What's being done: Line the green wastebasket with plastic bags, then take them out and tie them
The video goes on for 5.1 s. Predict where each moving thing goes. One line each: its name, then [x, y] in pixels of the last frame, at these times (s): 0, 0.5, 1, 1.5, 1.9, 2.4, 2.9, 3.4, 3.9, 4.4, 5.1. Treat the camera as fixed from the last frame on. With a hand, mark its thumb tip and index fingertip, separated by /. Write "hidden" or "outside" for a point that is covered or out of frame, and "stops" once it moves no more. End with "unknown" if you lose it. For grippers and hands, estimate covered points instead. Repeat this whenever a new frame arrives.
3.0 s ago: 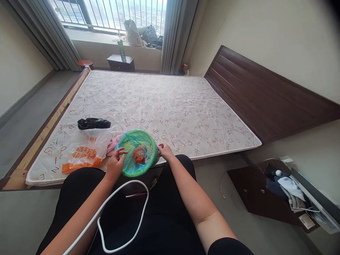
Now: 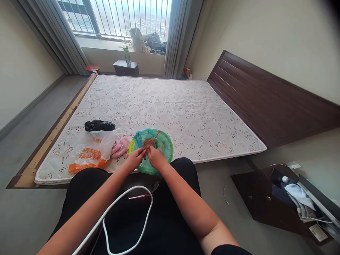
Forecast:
blue drawstring plastic bag: [151, 149] [153, 150] [144, 146] [140, 142] [139, 146] [149, 148] [143, 149] [145, 152] [144, 156] stops
left hand: [148, 151]/[145, 156] [136, 141]/[136, 143] [128, 138]/[126, 130] [116, 126]/[117, 122] [113, 131]/[111, 133] [132, 130]/[132, 131] [86, 119]/[88, 114] [129, 128]/[127, 119] [143, 138]/[143, 140] [143, 139]/[144, 148] [146, 145]/[147, 147]
right hand: [147, 150]/[145, 151] [152, 148]/[146, 146] [166, 144]/[170, 133] [169, 132]/[170, 121] [186, 120]/[183, 125] [126, 147]/[127, 132] [168, 132]/[161, 137] [174, 124]/[163, 126] [143, 139]/[144, 139] [145, 141]/[142, 139] [152, 137]/[153, 136]

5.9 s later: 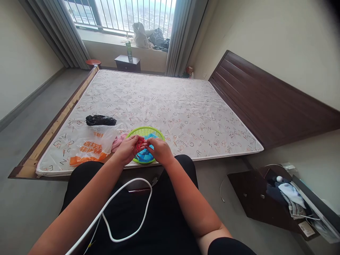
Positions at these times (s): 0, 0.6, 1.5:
blue drawstring plastic bag: [146, 149] [148, 156] [145, 144]
left hand: [140, 136]/[143, 138] [150, 150]/[153, 150] [115, 138]/[123, 131]
right hand: [145, 146]/[146, 146] [149, 139]/[145, 144] [158, 139]/[162, 131]

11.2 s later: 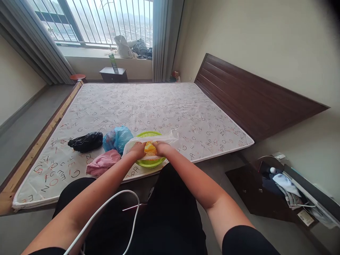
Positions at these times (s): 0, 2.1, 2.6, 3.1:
green wastebasket: [150, 151] hidden hidden [144, 161]
white and orange plastic bag: [150, 147] hidden [147, 157] [143, 160]

